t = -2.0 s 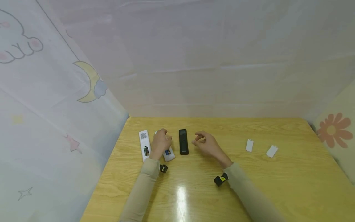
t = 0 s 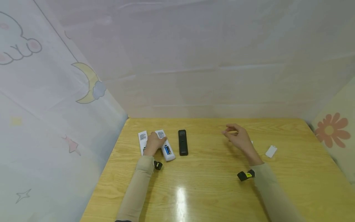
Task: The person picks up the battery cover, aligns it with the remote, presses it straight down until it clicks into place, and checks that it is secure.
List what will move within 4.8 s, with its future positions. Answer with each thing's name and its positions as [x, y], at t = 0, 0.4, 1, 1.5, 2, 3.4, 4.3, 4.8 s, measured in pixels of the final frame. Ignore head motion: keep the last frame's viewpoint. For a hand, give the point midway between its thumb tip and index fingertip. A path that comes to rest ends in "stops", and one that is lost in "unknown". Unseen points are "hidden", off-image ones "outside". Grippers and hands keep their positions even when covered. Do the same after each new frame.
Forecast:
white remote with blue batteries: [165, 146] [165, 146] [165, 144] [167, 143] [168, 142] [170, 141] [170, 139] [171, 138]
left hand: [164, 137] [164, 139] [164, 136] [165, 136] [166, 134] [168, 133] [170, 132] [171, 130]
right hand: [228, 128] [233, 129] [242, 131] [249, 133] [254, 137] [254, 146] [253, 146] [253, 141]

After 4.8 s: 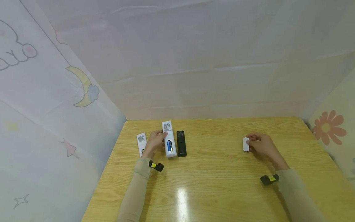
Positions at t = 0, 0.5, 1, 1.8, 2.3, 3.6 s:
white remote with blue batteries: [169, 139] [171, 137] [171, 137] [175, 135] [177, 134] [183, 133]
white battery cover: [246, 144] [246, 138] [245, 136] [242, 132] [242, 131] [238, 129]
left hand: [169, 131] [171, 129] [170, 130] [174, 129] [177, 128] [183, 127]
right hand: [251, 140] [252, 133] [251, 131] [249, 127] [249, 126] [245, 123]

